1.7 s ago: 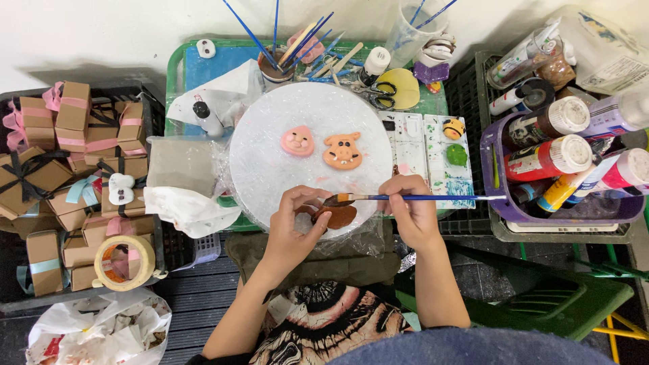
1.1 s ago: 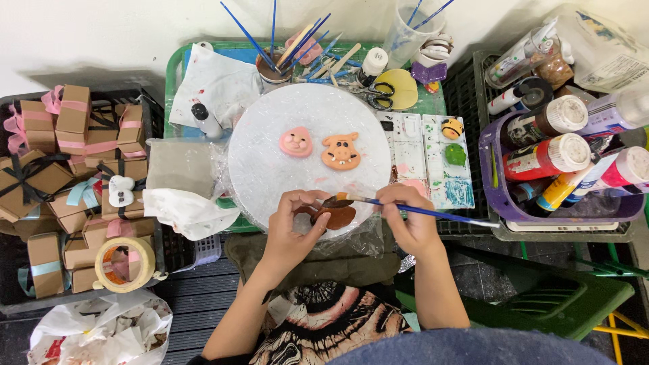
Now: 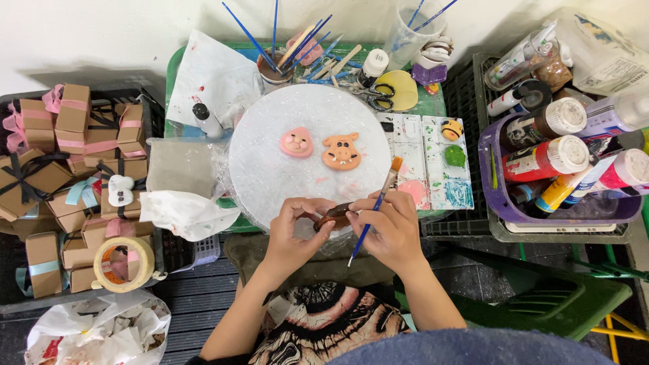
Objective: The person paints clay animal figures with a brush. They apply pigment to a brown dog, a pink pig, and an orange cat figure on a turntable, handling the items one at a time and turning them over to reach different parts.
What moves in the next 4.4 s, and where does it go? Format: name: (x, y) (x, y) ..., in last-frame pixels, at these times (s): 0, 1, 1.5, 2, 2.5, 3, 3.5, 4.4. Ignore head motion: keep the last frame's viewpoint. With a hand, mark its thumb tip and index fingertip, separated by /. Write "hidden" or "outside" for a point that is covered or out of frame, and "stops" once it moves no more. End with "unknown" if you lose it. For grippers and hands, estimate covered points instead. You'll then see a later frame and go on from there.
blue-handled flat paintbrush: (375, 211) (367, 208) (365, 207) (382, 196) (364, 203) (359, 205) (417, 181) (416, 212)
right hand: (351, 214)/(363, 220) (348, 218)/(359, 219) (348, 215)/(359, 216) (359, 203)/(376, 199) (350, 214)/(361, 211) (347, 220)/(354, 212) (387, 187)/(408, 183) (396, 206)/(387, 208)

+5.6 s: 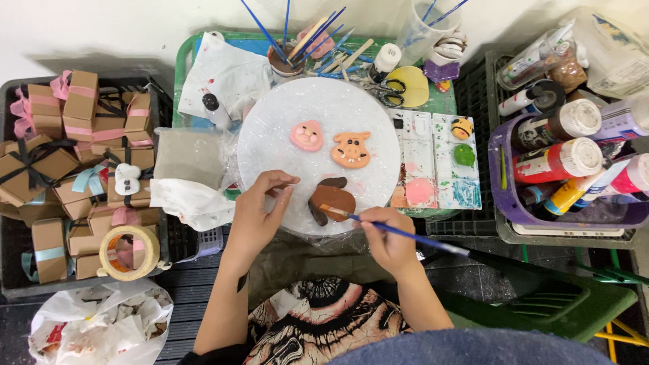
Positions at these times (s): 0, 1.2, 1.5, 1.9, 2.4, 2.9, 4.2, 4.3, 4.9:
blue-handled flat paintbrush: (393, 230) (434, 245) (486, 234) (498, 212) (497, 196) (414, 252) (392, 247) (388, 246) (412, 255)
left hand: (290, 187)/(287, 175) (305, 208)/(307, 201) (318, 221)/(314, 209) (329, 214)/(333, 204) (332, 208)/(340, 196) (330, 209)/(332, 193) stops
right hand: (364, 219)/(365, 216) (409, 228)/(402, 229) (473, 219)/(472, 216) (480, 197)/(480, 199) (479, 181)/(476, 182) (392, 234)/(393, 232) (373, 230)/(373, 227) (369, 229)/(370, 225) (386, 231)/(386, 231)

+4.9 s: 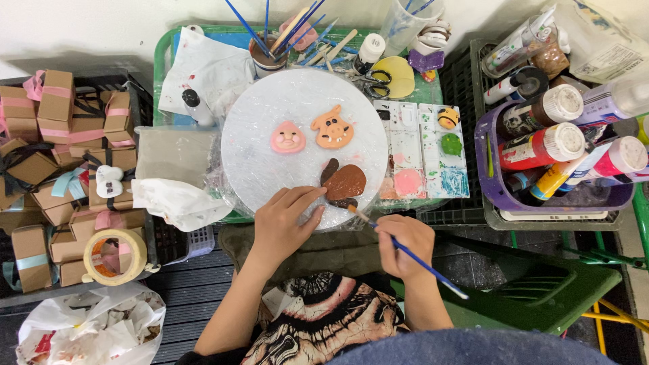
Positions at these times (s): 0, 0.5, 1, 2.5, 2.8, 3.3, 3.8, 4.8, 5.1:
blue-handled flat paintbrush: (406, 250) (402, 246) (421, 241) (395, 195) (389, 201) (416, 198) (406, 218) (414, 202) (429, 204)
brown clay dog face: (345, 184) (345, 184) (345, 184) (339, 190) (335, 196) (331, 189) stops
left hand: (320, 207)/(323, 189) (320, 207)/(323, 190) (321, 207)/(323, 190) (315, 205)/(303, 177) (313, 205)/(295, 180) (327, 218)/(305, 184) (323, 216)/(302, 183) (325, 219)/(304, 186) (321, 224)/(302, 192)
right hand: (379, 227)/(379, 226) (376, 225)/(374, 223) (397, 223)/(393, 223) (349, 203)/(374, 180) (346, 199)/(370, 182) (404, 184)/(402, 180) (390, 207)/(378, 205) (398, 193)/(385, 194) (418, 196)/(399, 201)

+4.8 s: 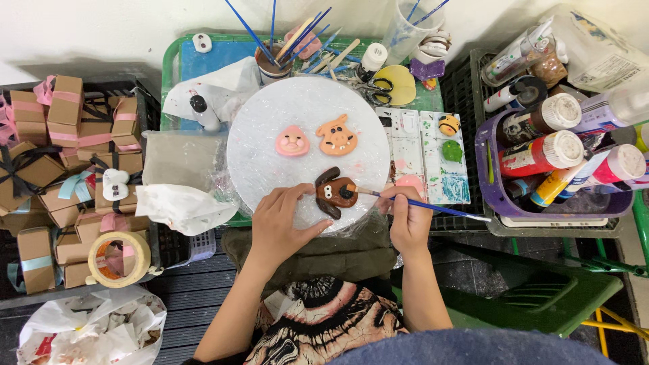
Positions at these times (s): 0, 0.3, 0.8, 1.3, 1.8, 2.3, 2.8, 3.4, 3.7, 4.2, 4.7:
blue-handled flat paintbrush: (416, 204) (430, 206) (343, 214) (239, 256) (275, 253) (402, 236) (391, 245) (381, 227) (396, 228) (387, 237) (359, 243)
left hand: (329, 221)/(308, 188) (324, 225)/(306, 194) (178, 231)/(142, 224) (182, 234)/(167, 220) (184, 234)/(161, 220) (267, 231)/(263, 229) (293, 230)/(285, 229) (288, 232)/(288, 228) (306, 244)/(300, 245) (308, 260)/(299, 257) (300, 239)/(296, 240)
right hand: (400, 195)/(387, 197) (419, 198)/(401, 203) (341, 212)/(340, 212) (223, 253)/(226, 243) (261, 250)/(260, 239) (380, 221)/(386, 219) (365, 229)/(365, 228) (361, 213)/(358, 209) (374, 213)/(372, 209) (366, 221)/(365, 218) (344, 234)/(335, 229)

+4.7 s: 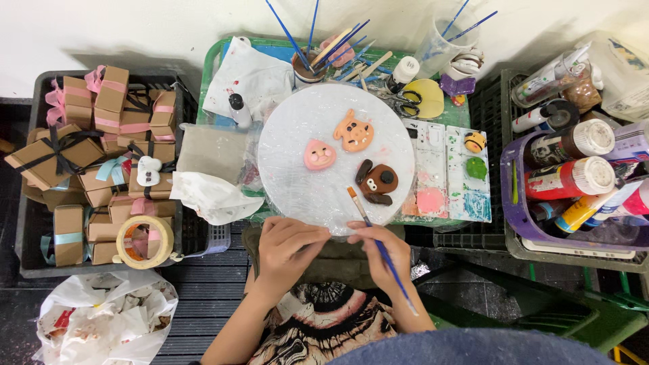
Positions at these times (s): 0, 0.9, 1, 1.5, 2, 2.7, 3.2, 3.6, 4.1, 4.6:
blue-handled flat paintbrush: (380, 248) (381, 248) (376, 242) (366, 240) (375, 245) (360, 250) (383, 238) (379, 246) (390, 251) (440, 247)
left hand: (326, 236)/(323, 237) (340, 239)/(322, 238) (341, 235)/(322, 232) (339, 225)/(319, 228) (342, 234)/(327, 230) (336, 231)/(323, 233) (334, 229)/(327, 225) (325, 229)/(331, 224) (320, 239)/(318, 240) (320, 239)/(317, 241)
right hand: (366, 238)/(358, 232) (350, 245)/(366, 240) (347, 241)/(360, 231) (347, 234)/(358, 227) (347, 237)/(367, 238) (345, 240)/(348, 237) (364, 227)/(376, 231) (349, 237)/(369, 238) (362, 244)/(384, 247) (427, 228)/(422, 219)

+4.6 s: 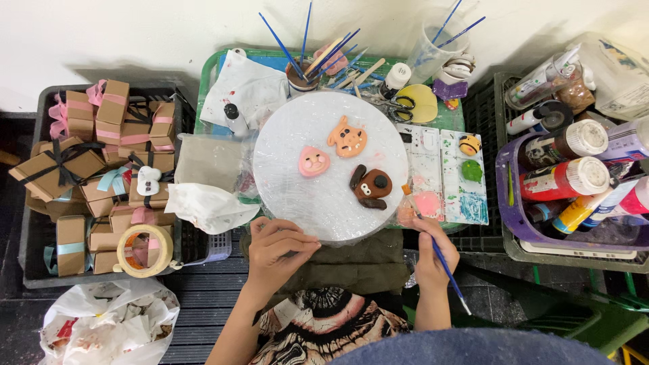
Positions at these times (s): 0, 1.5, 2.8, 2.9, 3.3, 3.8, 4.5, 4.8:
blue-handled flat paintbrush: (436, 249) (427, 204) (425, 208) (430, 207) (423, 205) (435, 212) (430, 197) (420, 188)
left hand: (316, 244)/(312, 246) (283, 194)/(280, 175) stops
right hand: (423, 231)/(417, 222) (404, 186)/(402, 182) (404, 194)/(402, 191) (408, 193)/(405, 191) (404, 193)/(402, 189) (409, 195)/(405, 194) (411, 182)/(407, 179) (401, 179)/(398, 174)

